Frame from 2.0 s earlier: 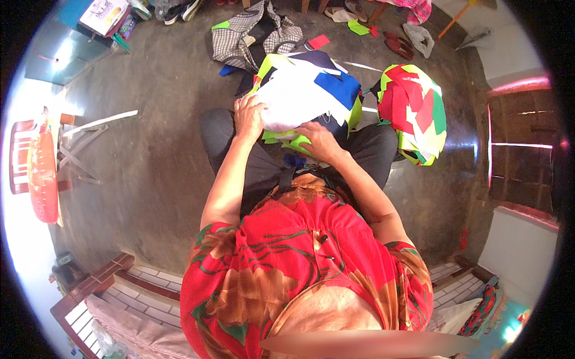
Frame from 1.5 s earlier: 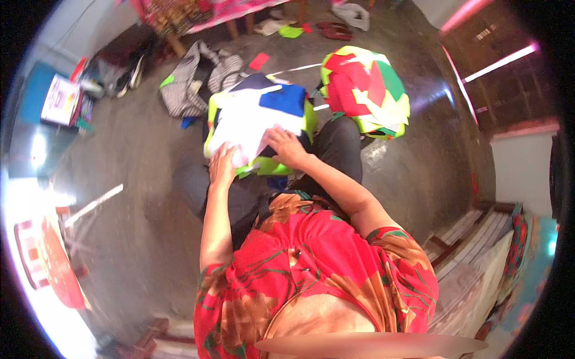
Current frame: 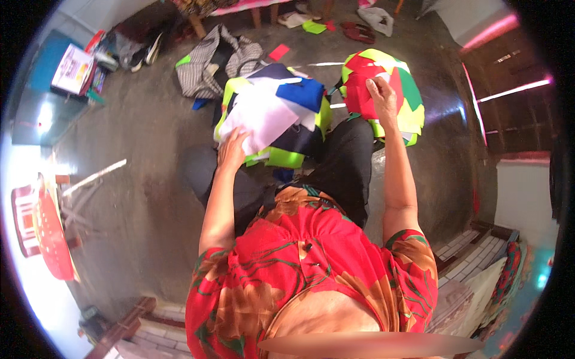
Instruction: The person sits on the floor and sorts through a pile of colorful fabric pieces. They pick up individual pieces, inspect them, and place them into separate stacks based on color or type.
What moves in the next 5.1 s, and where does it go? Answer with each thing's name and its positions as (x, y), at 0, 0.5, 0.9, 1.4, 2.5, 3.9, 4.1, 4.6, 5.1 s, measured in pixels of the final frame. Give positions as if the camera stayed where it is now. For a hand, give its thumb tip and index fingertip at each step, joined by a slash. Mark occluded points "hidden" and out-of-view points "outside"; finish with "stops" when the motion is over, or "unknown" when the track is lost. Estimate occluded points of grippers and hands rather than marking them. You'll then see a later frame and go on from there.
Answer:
small red fabric piece: (370, 79) (323, 91) (301, 130) (287, 144) stops
dark green fabric piece: (410, 88) (410, 88) (410, 88) (410, 88) (410, 88) (353, 130) (342, 109) (296, 121) (295, 123)
long red fabric piece: (396, 90) (396, 90) (396, 90) (396, 90) (396, 90) (355, 97) (326, 83) (314, 112) (313, 113)
right hand: (366, 82)/(367, 82) (319, 93)/(318, 87) (292, 153)/(289, 146) (275, 154)/(274, 147) (399, 111)/(403, 102) (371, 76)/(368, 77) (348, 66)/(344, 69) (327, 117)/(326, 116) (321, 116)/(324, 113)

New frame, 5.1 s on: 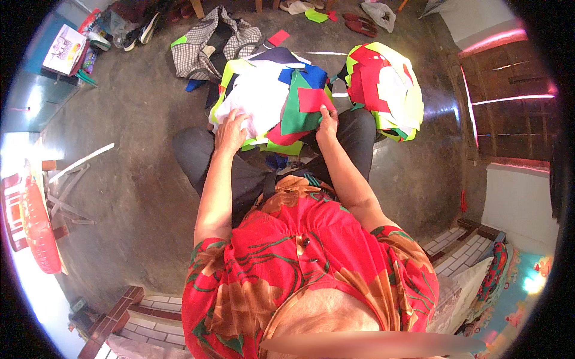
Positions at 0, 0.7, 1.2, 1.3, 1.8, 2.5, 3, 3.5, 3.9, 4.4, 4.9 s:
long red fabric piece: (314, 101) (314, 100) (331, 77) (322, 92) (318, 97) stops
neon yellow fabric piece: hidden hidden hidden hidden hidden hidden (416, 105) (414, 104) (404, 106) (402, 105) (408, 103)
right hand: (322, 105)/(324, 102) (323, 100)/(324, 99) (329, 82)/(334, 73) (323, 96)/(330, 87) (320, 105)/(336, 90) (294, 111)/(313, 90) (344, 99)/(355, 84) (398, 110)/(406, 107) (410, 106)/(412, 106) (384, 108)/(389, 105) (413, 105)/(416, 105)

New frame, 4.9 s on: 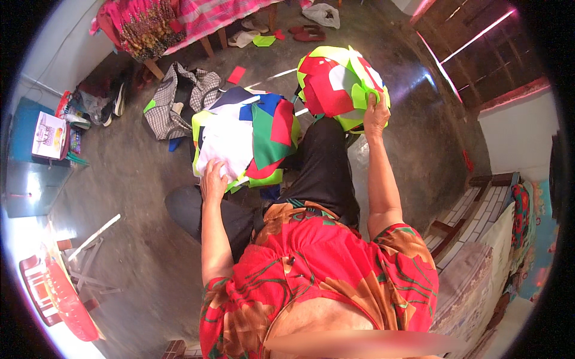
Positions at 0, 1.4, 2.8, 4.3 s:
neon yellow fabric piece: (363, 94) (218, 134) (211, 154) (210, 156)
long neon yellow fabric piece: (361, 75) (237, 124) (224, 138) (233, 112)
left hand: (224, 177)/(223, 163) (214, 126)/(211, 116) (187, 157)/(201, 147) (212, 118)/(205, 114)
right hand: (371, 94)/(375, 92) (302, 145)/(304, 136) (312, 135)/(312, 131) (312, 135)/(312, 132)

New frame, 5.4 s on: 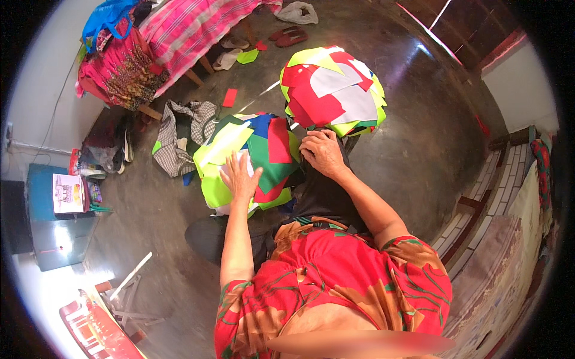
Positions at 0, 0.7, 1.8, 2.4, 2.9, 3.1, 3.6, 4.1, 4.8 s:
neon yellow triangular fabric piece: (316, 59) (316, 59) (315, 60) (284, 149) (273, 174) (259, 184) (213, 185) (239, 195) (212, 220)
light gray rounded fabric piece: (332, 81) (332, 81) (322, 67) (301, 162) (297, 182) (297, 179) (299, 169) stops
left hand: (260, 172)/(242, 153) (269, 181)/(247, 158) (271, 182)/(248, 159) (268, 178)/(247, 156) (280, 167)/(290, 166) (264, 168)/(262, 163) (210, 166)/(209, 157) (240, 189)/(234, 185) (288, 174)/(287, 165)
right hand: (305, 151)/(306, 149) (343, 96)/(341, 85) (329, 76)/(333, 69) (300, 154)/(299, 152) (301, 176)/(295, 173) (298, 174)/(294, 170) (295, 157)/(295, 154) (295, 160)/(293, 156) (298, 166)/(288, 158)

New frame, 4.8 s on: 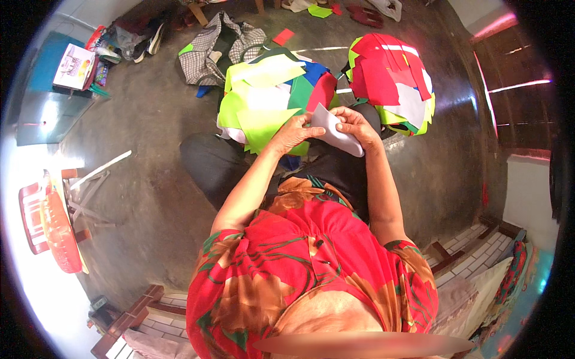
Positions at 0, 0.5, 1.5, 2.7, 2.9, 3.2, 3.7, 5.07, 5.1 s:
light gray rounded fabric piece: (334, 130) (277, 104) (275, 92) (263, 99) stops
left hand: (322, 128)/(323, 120) (259, 101)/(255, 93) (260, 99)/(252, 83) (288, 98)/(294, 93) (285, 96)/(287, 92) (279, 99)/(282, 87) (291, 268)/(250, 169) (320, 284)/(322, 320) (341, 268)/(339, 302)
right hand: (337, 127)/(330, 114) (336, 115)/(326, 109) (332, 115)/(322, 110) (331, 116)/(322, 111) (332, 116)/(321, 112) (327, 115)/(317, 112) (328, 116)/(317, 112) (382, 105)/(383, 93) (386, 104)/(388, 91)

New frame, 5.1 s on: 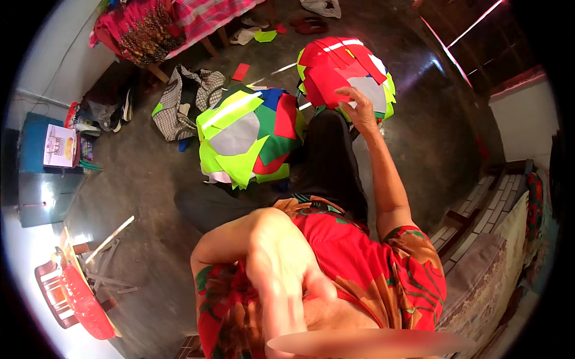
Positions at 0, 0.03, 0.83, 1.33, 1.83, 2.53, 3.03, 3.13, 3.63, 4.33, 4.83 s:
wide red fabric piece: (326, 87) (326, 87) (316, 90) (266, 115) (263, 111) (273, 107) stops
light gray fabric piece: (369, 93) (369, 93) (369, 93) (369, 93) (369, 93) (369, 93) (363, 93) (362, 92) (337, 88) (270, 127) (273, 126)
left hand: (311, 285)/(310, 315) (328, 266)/(322, 295) (202, 194)/(188, 186) stops
right hand: (340, 105)/(337, 93) (344, 103)/(341, 90) (313, 81)/(314, 85) (275, 99)/(277, 97) (267, 116)/(267, 96) (306, 105)/(304, 83) (350, 110)/(351, 91) (351, 108)/(350, 92) (351, 83)/(340, 81) (261, 165)/(253, 148) (259, 160)/(251, 140)

